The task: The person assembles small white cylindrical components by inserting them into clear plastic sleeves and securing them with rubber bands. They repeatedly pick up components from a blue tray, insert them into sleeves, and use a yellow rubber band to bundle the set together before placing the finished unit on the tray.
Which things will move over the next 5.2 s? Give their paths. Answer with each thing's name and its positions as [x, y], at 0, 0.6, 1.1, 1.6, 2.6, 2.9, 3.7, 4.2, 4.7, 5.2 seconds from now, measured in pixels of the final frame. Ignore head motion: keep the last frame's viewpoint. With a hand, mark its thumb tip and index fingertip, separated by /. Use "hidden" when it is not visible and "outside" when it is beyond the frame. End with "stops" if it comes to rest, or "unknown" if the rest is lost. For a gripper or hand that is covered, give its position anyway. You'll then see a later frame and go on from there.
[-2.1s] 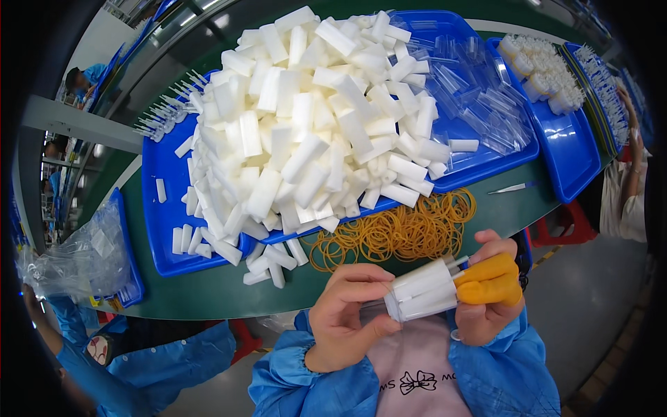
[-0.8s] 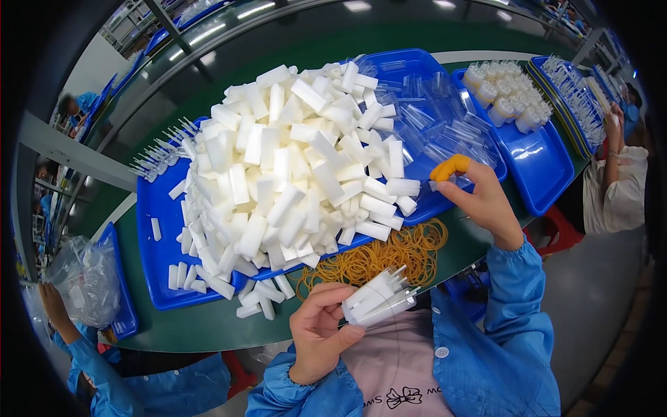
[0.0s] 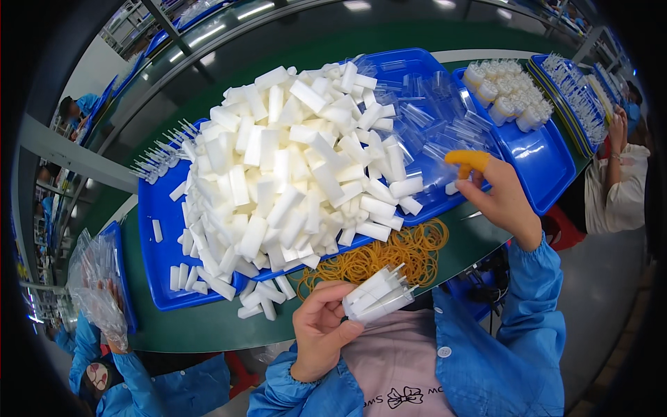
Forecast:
white foam bundle on pronged holder: [375, 297] [379, 299] [387, 306] [395, 308] [374, 342] [349, 350] [324, 339] [352, 341] [351, 333] [331, 356]
clear plastic sleeve: [446, 175] [456, 280] [427, 287] [417, 302] hidden hidden hidden hidden hidden hidden
yellow rubber band: hidden hidden hidden hidden hidden hidden [323, 309] [355, 321] [343, 315] [359, 360]
left hand: [364, 328]/[349, 288] [375, 331]/[350, 299] [381, 339]/[355, 310] [390, 340]/[387, 315] [369, 348]/[397, 313] [349, 341]/[368, 309] [352, 346]/[320, 299] [382, 350]/[363, 318] [379, 355]/[367, 299] [355, 372]/[356, 342]
right hand: [463, 186]/[453, 161] [463, 288]/[454, 248] [439, 294]/[442, 256] [432, 311]/[434, 273] [382, 374]/[356, 325] [352, 364]/[326, 336] [340, 313]/[338, 305] [357, 317]/[351, 302] [352, 312]/[344, 299] [401, 371]/[391, 360]

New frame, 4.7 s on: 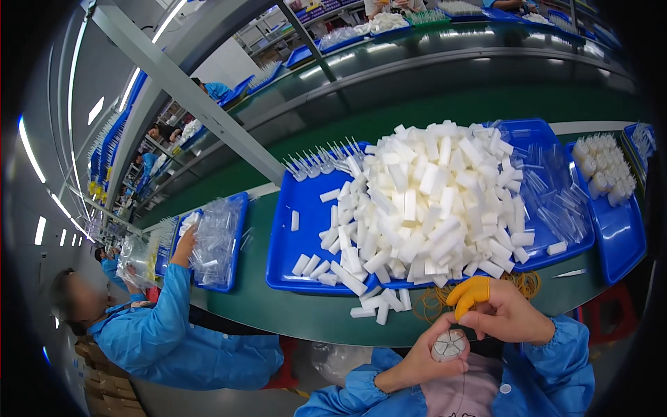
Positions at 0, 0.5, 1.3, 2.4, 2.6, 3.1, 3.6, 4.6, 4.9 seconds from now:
white foam bundle on pronged holder: [449, 346] [429, 359] [457, 346] [469, 340] [469, 341] [469, 337] [470, 338] [464, 336] [465, 337]
yellow rubber band: [455, 324] [449, 368] hidden [469, 341] [469, 341] [468, 340] [466, 338] [463, 343] [465, 345]
left hand: [465, 368]/[470, 322] [443, 377]/[452, 353] [467, 362]/[457, 301] [455, 336]/[473, 326] [455, 334]/[473, 324] [460, 337]/[465, 311] [465, 338]/[471, 315] [455, 330]/[481, 313] [460, 345]/[483, 316]
right hand: [465, 322]/[460, 312] [476, 386]/[473, 374] [466, 355]/[466, 328] [466, 359]/[481, 313] [467, 360]/[482, 317] [469, 355]/[482, 320] [465, 357]/[475, 322] [571, 276]/[574, 267] [581, 273]/[584, 258]

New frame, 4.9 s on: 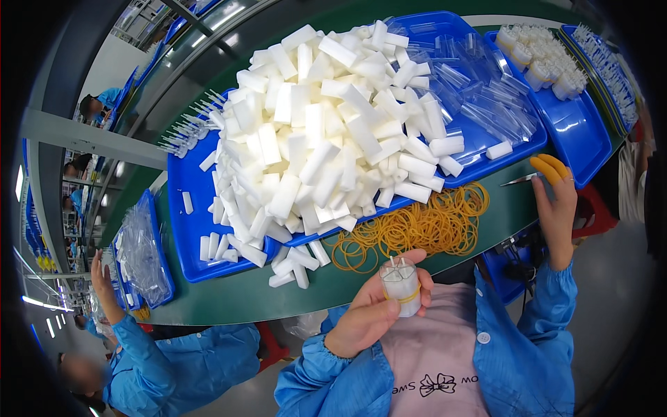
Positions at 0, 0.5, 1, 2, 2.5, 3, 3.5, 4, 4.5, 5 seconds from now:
white foam bundle on pronged holder: [401, 288] [400, 292] [410, 292] [422, 296] [426, 296] [424, 296] [430, 285] [448, 317] [575, 99] [452, 308]
yellow rubber band: [404, 297] [402, 301] [409, 305] [417, 311] [421, 308] [421, 309] [430, 288] [445, 324] [577, 99] hidden
metal tweezers: [523, 179] [520, 179] [561, 226] [483, 229] [500, 249] [528, 182] [521, 179] stops
left hand: [395, 304]/[420, 253] [403, 314]/[419, 259] [432, 325]/[432, 266] [447, 324]/[441, 277] [449, 322]/[444, 274] [429, 317]/[445, 270] [409, 268]/[448, 262] [428, 311]/[458, 294] [340, 352]/[359, 295] [439, 340]/[461, 291]
right hand: [539, 178]/[540, 160] [542, 178]/[540, 164] [548, 233]/[544, 211] [469, 246]/[456, 239] [469, 262]/[464, 251] [537, 183]/[538, 171] [458, 313]/[461, 247] [470, 335]/[430, 284] [586, 99]/[583, 79] [471, 296]/[437, 255]

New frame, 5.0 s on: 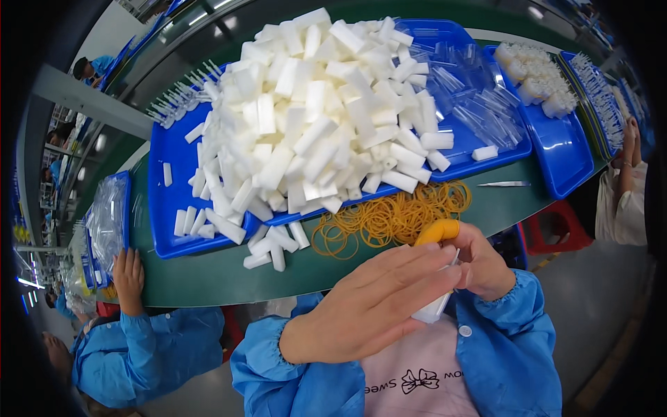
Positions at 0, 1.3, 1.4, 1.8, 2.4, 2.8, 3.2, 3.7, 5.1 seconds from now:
white foam bundle on pronged holder: [436, 295] [433, 280] [435, 279] [565, 157] [553, 132] [551, 133] [550, 128] [543, 101] [550, 104]
white pronged plastic holder: hidden hidden hidden hidden hidden [220, 88] [206, 100] [138, 193] [407, 292]
white foam piece: [485, 153] [485, 153] [485, 153] [485, 153] [485, 153] [485, 153] [485, 153] [485, 153] [466, 235]
left hand: [420, 328]/[448, 274] [429, 312]/[445, 249] [429, 310]/[443, 250] [245, 238]/[233, 216] [178, 147]/[175, 140] [227, 99]/[220, 88] [206, 108]/[204, 96] [124, 217]/[122, 198] [394, 321]/[383, 302]
right hand: [455, 283]/[420, 243] [463, 258]/[409, 229] [464, 257]/[410, 233] [587, 165]/[581, 146] [555, 134]/[565, 122] [551, 132]/[561, 120] [552, 134]/[558, 114] [540, 104]/[550, 89] [478, 232]/[463, 210]

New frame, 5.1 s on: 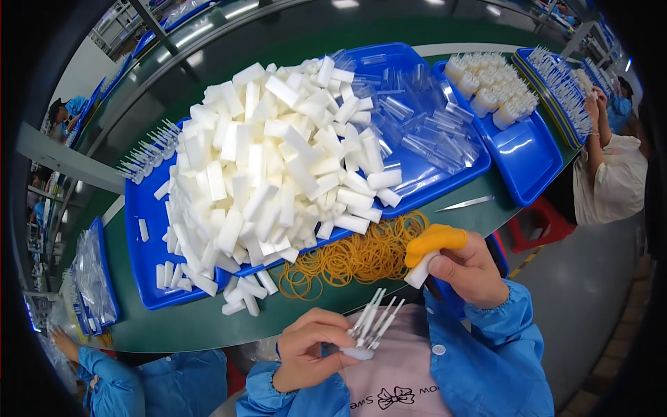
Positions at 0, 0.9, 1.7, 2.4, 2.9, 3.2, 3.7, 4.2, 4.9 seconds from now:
white pronged plastic holder: [371, 327] [385, 325] [385, 325] [376, 318] [359, 296] [366, 295] [369, 297] [232, 346] [194, 343]
white foam piece: [421, 270] [413, 278] [412, 295] [384, 313] [371, 293] [375, 297] hidden hidden hidden
white foam piece: [385, 179] [385, 179] [385, 179] [385, 179] [389, 178] [402, 241] [381, 293] hidden hidden
left hand: [363, 355]/[349, 339] [372, 358]/[371, 340] [375, 357]/[372, 338] [365, 346]/[351, 325] [342, 321]/[337, 304] [350, 323]/[351, 315] [358, 331]/[369, 319] [233, 368]/[219, 364] [187, 366]/[177, 351]
right hand: [431, 267]/[413, 248] [420, 277]/[402, 250] [426, 286]/[410, 273] [400, 309]/[383, 285] [403, 184]/[407, 171] [422, 224]/[411, 219] [393, 272]/[390, 264] [304, 336]/[274, 314] [302, 316]/[279, 307]

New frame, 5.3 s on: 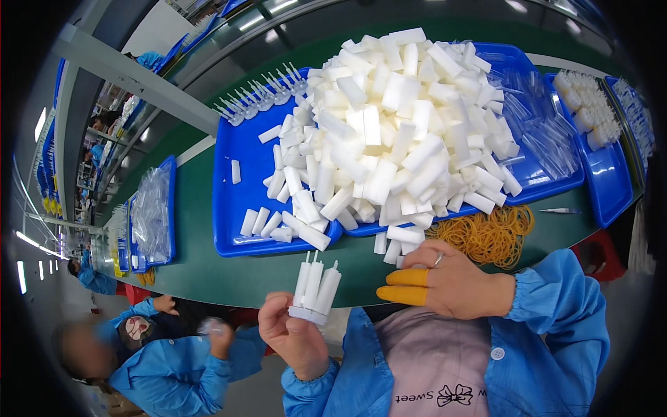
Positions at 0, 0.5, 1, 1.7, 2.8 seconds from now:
white pronged plastic holder: [315, 291] [419, 311] [437, 299] [416, 331] [347, 310]
white foam piece: [404, 262] [464, 245] [456, 259] [462, 289] [355, 308]
left hand: [295, 328]/[278, 297] [402, 337]/[400, 328] [418, 331]/[428, 320] [414, 344]/[400, 319] [348, 332]/[347, 319]
right hand: [416, 298]/[388, 289] [480, 236]/[458, 213] [472, 247]/[451, 227] [477, 294]/[474, 258] [424, 241]/[410, 223]

